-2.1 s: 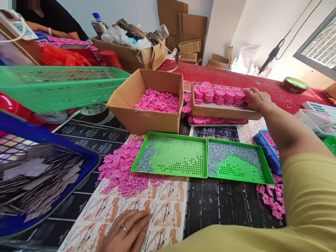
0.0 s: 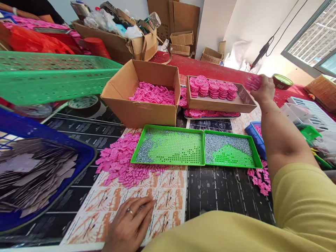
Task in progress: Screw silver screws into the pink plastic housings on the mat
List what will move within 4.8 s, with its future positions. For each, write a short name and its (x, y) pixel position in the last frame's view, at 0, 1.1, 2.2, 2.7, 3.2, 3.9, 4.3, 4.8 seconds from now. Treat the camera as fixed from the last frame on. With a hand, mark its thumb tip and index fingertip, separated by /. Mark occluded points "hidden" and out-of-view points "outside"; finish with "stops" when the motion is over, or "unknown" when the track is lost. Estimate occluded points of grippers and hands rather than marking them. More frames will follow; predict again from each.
stack of pink plastic housings: (254, 83) (212, 213) (238, 190) (235, 195) (232, 201) (255, 190) (256, 196) (251, 199)
pink plastic housing: hidden hidden (217, 233) (214, 223) (187, 227) (171, 207) stops
pink plastic housing: hidden hidden hidden hidden hidden (235, 205) (234, 203) (219, 194)
left hand: (146, 210)/(155, 203) (204, 217)/(214, 193) (207, 232)/(213, 207) (203, 208)/(214, 208) (179, 211)/(190, 214) (232, 218)/(226, 193) (222, 203)/(235, 198) (226, 222)/(232, 203)
right hand: (248, 86)/(255, 76) (220, 236)/(211, 235) (235, 205)/(232, 178) (236, 208)/(229, 180) (235, 210)/(221, 187) (253, 204)/(250, 176) (256, 210)/(251, 181) (253, 208)/(245, 183)

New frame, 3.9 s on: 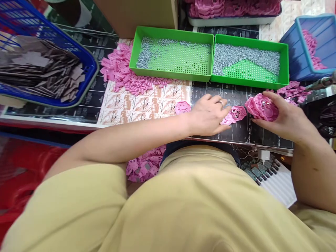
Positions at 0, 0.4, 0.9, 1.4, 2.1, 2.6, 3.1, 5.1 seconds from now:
stack of pink plastic housings: (261, 107) (263, 116) (256, 117) (250, 110) (253, 124) (272, 127) (262, 129) (244, 112)
pink plastic housing: (209, 121) (209, 121) (209, 121) (183, 104) (183, 113) stops
pink plastic housing: (235, 115) (235, 118) (220, 110) (203, 110) (200, 113) stops
pink plastic housing: hidden hidden hidden hidden (229, 111) (225, 110) (221, 108) (220, 121)
pink plastic housing: hidden hidden hidden hidden hidden (250, 119) (242, 118) (220, 107)
left hand: (228, 125)/(228, 108) (221, 117)/(237, 117) (222, 132)/(232, 120) (206, 127)/(218, 113) (230, 125)/(233, 106) (235, 129)/(247, 108) (234, 134)/(242, 115) (167, 125)/(172, 115)
right hand: (254, 119)/(261, 95) (256, 127)/(260, 104) (253, 124)/(252, 104) (247, 115)/(235, 98) (257, 127)/(242, 116) (273, 128)/(257, 120) (267, 126)/(247, 126) outside

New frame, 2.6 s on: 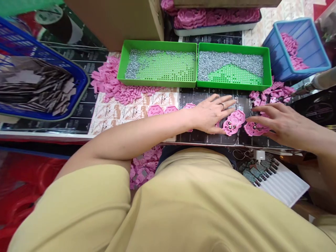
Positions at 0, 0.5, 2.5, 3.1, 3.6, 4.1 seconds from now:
stack of pink plastic housings: (257, 128) (249, 130) (228, 115) (228, 115) hidden hidden
pink plastic housing: (215, 113) (211, 112) (207, 124) stops
pink plastic housing: (234, 122) (226, 122) (207, 133) stops
pink plastic housing: hidden hidden hidden hidden (101, 114) (131, 124)
left hand: (224, 132)/(234, 110) (224, 136)/(231, 117) (156, 132)/(161, 122) (157, 131)/(162, 124) (90, 119)/(92, 106) (138, 138)/(135, 121)
right hand: (261, 128)/(245, 122) (256, 127)/(237, 127) outside unknown

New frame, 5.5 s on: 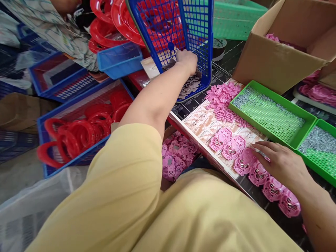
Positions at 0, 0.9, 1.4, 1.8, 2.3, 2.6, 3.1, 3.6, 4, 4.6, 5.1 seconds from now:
small stack of gray plates: hidden (236, 122) (231, 125) (216, 132) (201, 140) (204, 142) (211, 145) (216, 150) (228, 181) (227, 177) (253, 196)
small gray plate: hidden hidden (262, 130) (251, 141) (225, 142) (220, 141) stops
small gray plate: hidden hidden hidden hidden hidden hidden (240, 144) (234, 149) stops
small gray plate: hidden hidden hidden hidden hidden hidden hidden hidden (265, 171) (246, 166) (245, 165)
left hand: (207, 49)/(204, 49) (236, 116)/(239, 117) (232, 121)/(235, 119) (220, 124)/(223, 126) (211, 138)/(205, 139) (213, 144)/(206, 143) (225, 141)/(217, 143) (227, 149)/(219, 151) (254, 176)/(247, 183) (243, 169)/(239, 179) (271, 207)/(267, 200)
right hand: (255, 150)/(252, 145) (237, 133)/(247, 121) (257, 131)/(262, 122) (247, 134)/(248, 132) (221, 136)/(223, 138) (212, 135)/(218, 135) (238, 144)/(244, 143) (237, 148)/(239, 146) (270, 175)/(259, 163) (248, 167)/(249, 161) (264, 199)/(262, 185)

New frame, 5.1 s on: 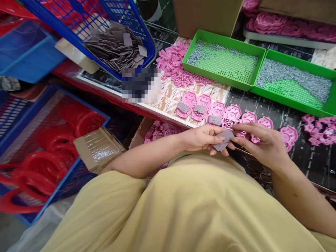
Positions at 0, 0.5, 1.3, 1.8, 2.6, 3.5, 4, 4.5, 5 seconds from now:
stack of pink plastic housings: (288, 137) (288, 137) (288, 137) (288, 137) (288, 137) (288, 137) (281, 139) (282, 124) (282, 123)
small stack of gray plates: (223, 141) (225, 147) (232, 145) (234, 135) (243, 135) (300, 141) (281, 130) stops
small gray plate: hidden (251, 133) (231, 122) (231, 122) (231, 122) (231, 122) (231, 122) hidden hidden
small gray plate: hidden hidden (253, 138) (246, 130) hidden hidden hidden hidden hidden
left hand: (232, 140)/(235, 139) (242, 140)/(238, 145) (259, 139)/(246, 147) (240, 138)/(241, 139) (254, 140)/(258, 141) (307, 141)/(310, 133) (277, 145)/(275, 139) (275, 133)/(273, 127) (276, 128)/(273, 125)
right hand: (232, 139)/(230, 129) (247, 140)/(243, 131) (256, 145)/(247, 135) (245, 132)/(243, 125) (263, 144)/(265, 139) (301, 152)/(308, 147) (326, 146)/outside outside outside

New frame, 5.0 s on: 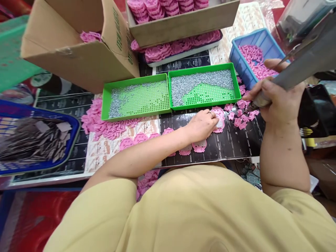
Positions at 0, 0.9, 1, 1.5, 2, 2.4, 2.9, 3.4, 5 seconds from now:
gray electric screwdriver: (297, 71) (277, 85) (277, 88) (272, 88) (292, 59) (273, 53) (267, 71) (260, 94) hidden
right hand: (263, 79)/(266, 65) (273, 95)/(280, 62) (272, 97)/(276, 75) (267, 108)/(267, 79) (302, 30)/(281, 33) (253, 49)/(255, 56) unknown

